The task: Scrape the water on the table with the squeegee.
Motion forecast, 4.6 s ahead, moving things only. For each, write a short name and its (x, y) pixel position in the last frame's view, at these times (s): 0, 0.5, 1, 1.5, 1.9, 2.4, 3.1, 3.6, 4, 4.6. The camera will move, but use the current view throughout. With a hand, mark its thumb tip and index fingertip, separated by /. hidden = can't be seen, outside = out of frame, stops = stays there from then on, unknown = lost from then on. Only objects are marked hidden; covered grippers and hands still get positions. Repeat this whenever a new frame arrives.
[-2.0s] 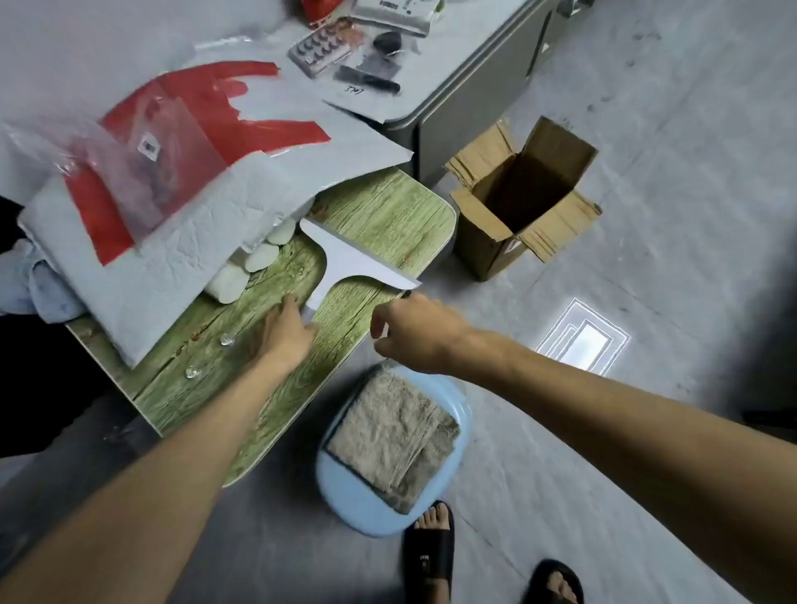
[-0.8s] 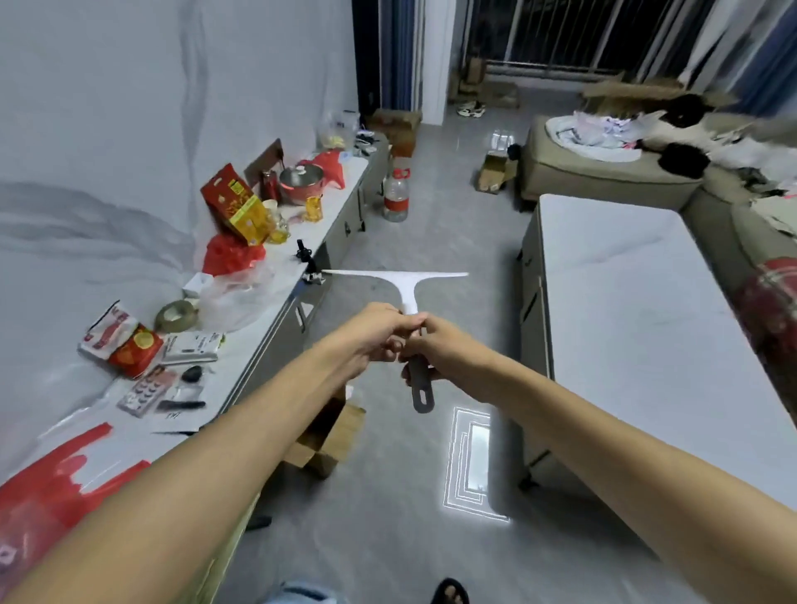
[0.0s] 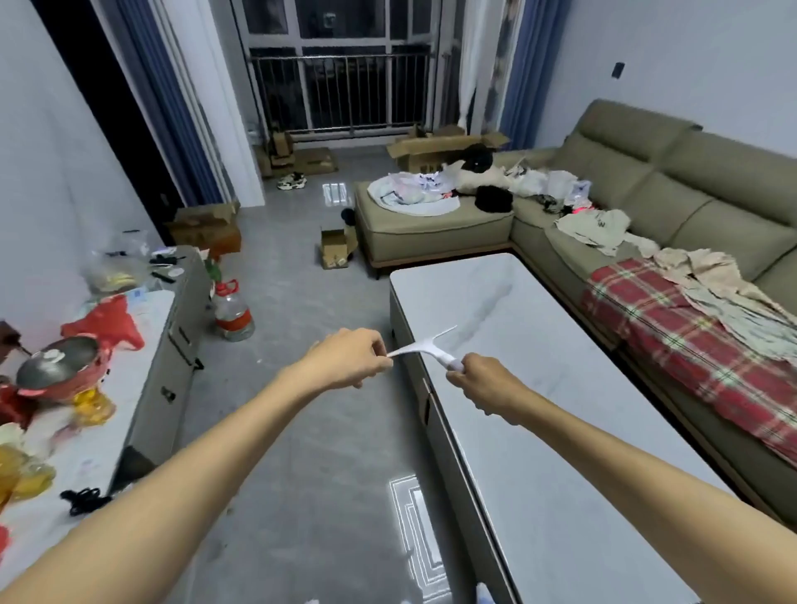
white squeegee: (431, 350) (456, 239) (459, 202) (488, 204) (501, 224) (510, 237) (506, 246) (513, 248) (504, 258) (508, 262)
left hand: (389, 358)/(382, 362) (429, 234)/(425, 237) (433, 190)/(431, 193) (462, 193)/(460, 196) (474, 217)/(474, 219) (463, 257)/(465, 257) (465, 262)/(468, 263) stops
right hand: (453, 371)/(462, 384) (470, 250)/(474, 258) (467, 215)/(467, 218) (493, 213)/(493, 215) (499, 228)/(502, 231) (505, 243)/(511, 242) (504, 254)/(509, 251) (511, 254)/(517, 251) (503, 261)/(509, 261) (503, 267)/(505, 270)

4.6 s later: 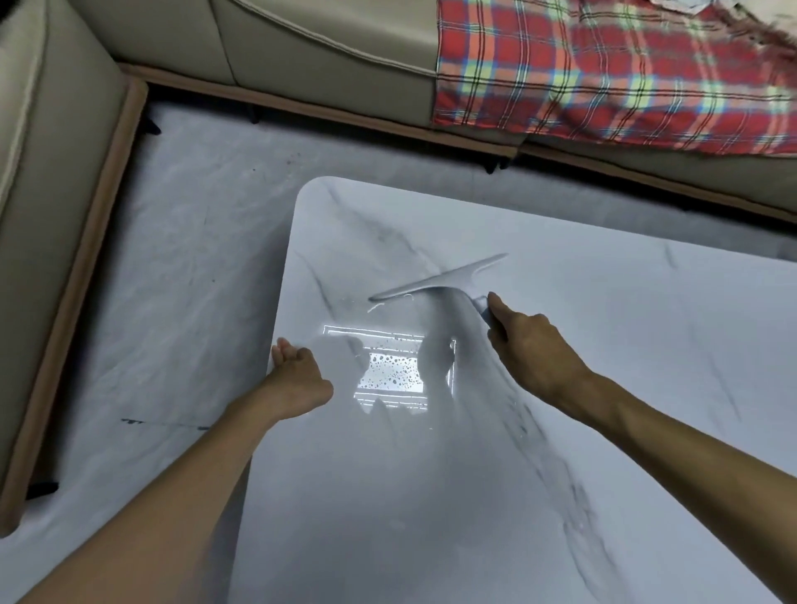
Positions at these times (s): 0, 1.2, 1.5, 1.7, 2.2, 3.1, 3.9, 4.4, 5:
white squeegee: (458, 280) (335, 231) (383, 315) (394, 317) (384, 346) (405, 402) (378, 433) (294, 540) (399, 535)
left hand: (314, 381)/(286, 352) (270, 387)/(250, 396) (272, 387)/(263, 402) (255, 396)/(252, 401) (279, 412)/(279, 406) (283, 453)/(284, 445) (284, 512)/(285, 501) (234, 521)/(239, 510) (232, 547)/(228, 538)
right hand: (497, 328)/(489, 317) (367, 258)/(353, 227) (447, 351)/(418, 316) (447, 346)/(418, 314) (444, 363)/(413, 337) (474, 410)/(441, 390) (454, 427)/(419, 413) (355, 537)/(321, 518) (465, 537)/(427, 508)

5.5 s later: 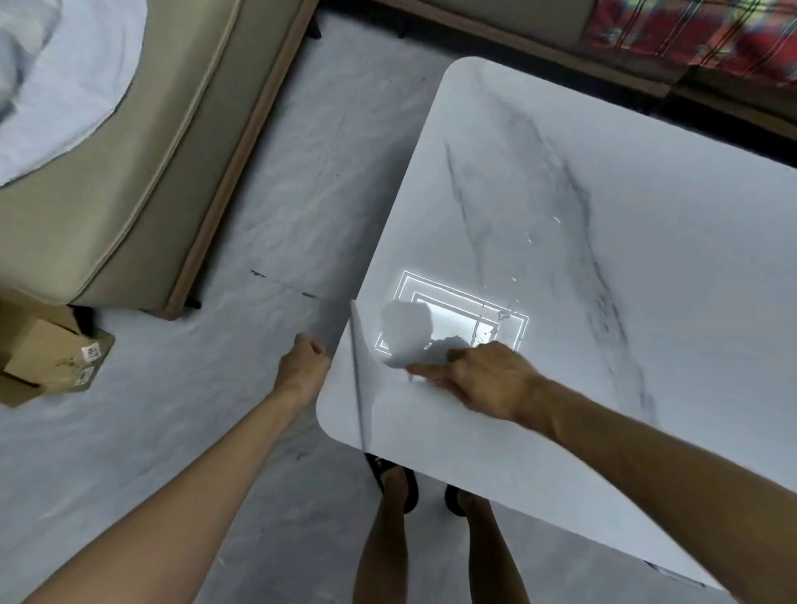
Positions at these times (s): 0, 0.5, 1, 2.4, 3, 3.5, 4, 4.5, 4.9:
white squeegee: (384, 374) (349, 426) (496, 393) (458, 329) (498, 275) (637, 250) (606, 210) (678, 101) (698, 193)
left hand: (318, 360)/(323, 353) (307, 357)/(308, 351) (360, 369)/(356, 359) (381, 350)/(379, 341) (390, 296)/(399, 292) (468, 279)/(465, 268) (490, 265)/(473, 258) (526, 232)/(532, 245) (520, 247)/(509, 256)
right hand: (446, 376)/(409, 363) (405, 419)/(366, 406) (564, 390)/(524, 380) (516, 344)/(489, 325) (548, 287)/(523, 267) (701, 267)/(671, 245) (666, 229)/(639, 210) (709, 134)/(696, 115) (742, 247)/(718, 216)

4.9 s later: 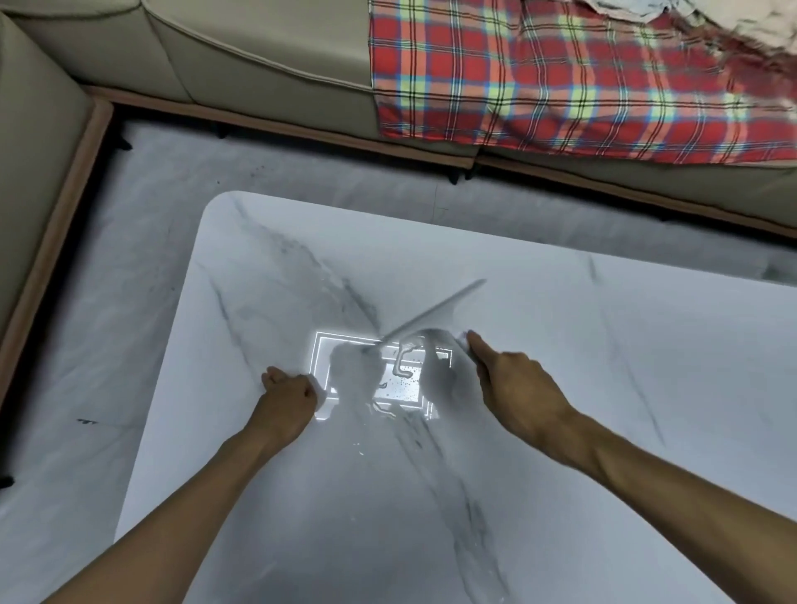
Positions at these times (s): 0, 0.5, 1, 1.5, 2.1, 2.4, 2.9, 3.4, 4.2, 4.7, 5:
white squeegee: (443, 316) (467, 254) (513, 272) (498, 355) (439, 314) (467, 414) (428, 400) (347, 458) (292, 549) (443, 556) outside
right hand: (486, 368)/(467, 335) (492, 297)/(485, 279) (529, 302)/(527, 291) (518, 378)/(510, 365) (471, 372)/(462, 337) (502, 453)/(488, 420) (475, 454)/(459, 417) (391, 488)/(372, 455) (347, 567)/(321, 532) (492, 584)/(466, 544) outside

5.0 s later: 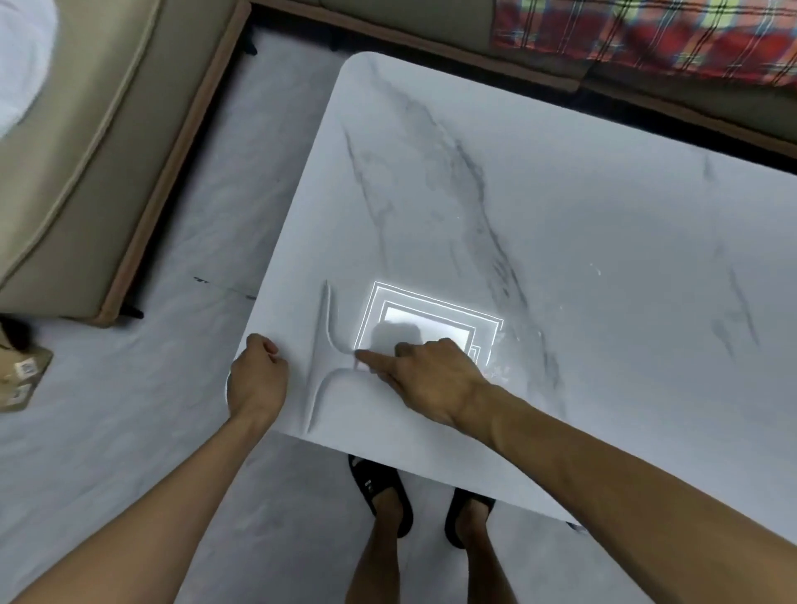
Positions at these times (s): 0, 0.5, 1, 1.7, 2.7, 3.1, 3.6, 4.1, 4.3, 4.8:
white squeegee: (336, 359) (383, 375) (260, 399) (446, 409) (470, 440) (609, 422) (380, 429) (575, 367) (607, 368) (556, 311)
left hand: (268, 358)/(270, 354) (259, 402)/(272, 386) (228, 404)/(229, 394) (358, 432)/(363, 408) (410, 464)/(421, 455) (415, 453)/(418, 449) (325, 430)/(324, 422) (399, 402)/(402, 396) (411, 377)/(420, 377) (450, 362)/(445, 348)
right hand: (387, 366)/(357, 343) (459, 379)/(419, 358) (332, 395)/(285, 378) (506, 425)/(472, 402) (532, 439)/(493, 424) (674, 438)/(638, 411) (438, 421)/(397, 409) (649, 391)/(622, 367) (670, 388)/(641, 361) (621, 325)/(588, 303)

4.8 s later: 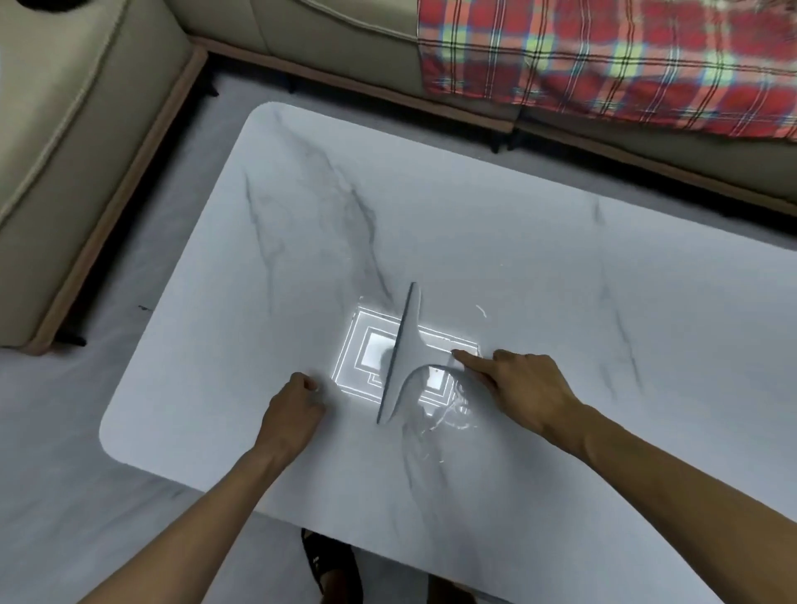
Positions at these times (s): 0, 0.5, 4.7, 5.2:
white squeegee: (418, 354) (407, 344) (642, 214) (608, 319)
left hand: (316, 402)/(315, 388) (297, 366)/(300, 348) unknown
right hand: (480, 369)/(450, 346) (468, 349)/(426, 331) (647, 245)/(646, 235) (645, 375)/(631, 328)

